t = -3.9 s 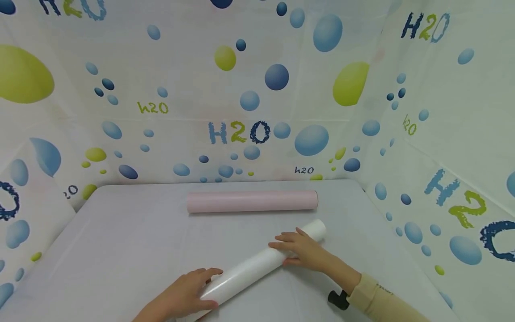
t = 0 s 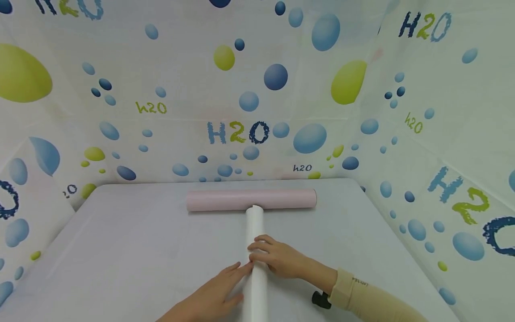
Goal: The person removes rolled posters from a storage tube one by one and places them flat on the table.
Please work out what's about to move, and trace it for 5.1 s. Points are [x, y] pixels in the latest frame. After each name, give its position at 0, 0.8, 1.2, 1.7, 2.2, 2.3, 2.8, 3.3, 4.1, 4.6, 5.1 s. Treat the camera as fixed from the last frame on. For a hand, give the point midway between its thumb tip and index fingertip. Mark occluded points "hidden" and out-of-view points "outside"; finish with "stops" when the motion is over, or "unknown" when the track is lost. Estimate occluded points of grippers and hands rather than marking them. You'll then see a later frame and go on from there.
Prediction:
left hand: [242, 280] [252, 294] [252, 294] [242, 294] [229, 307] [227, 308] [223, 297] [206, 296] [195, 298] [197, 298] unknown
right hand: [253, 262] [257, 268] [264, 278] [264, 288] [267, 293] [268, 293] [275, 292] [286, 288] [296, 286] stops

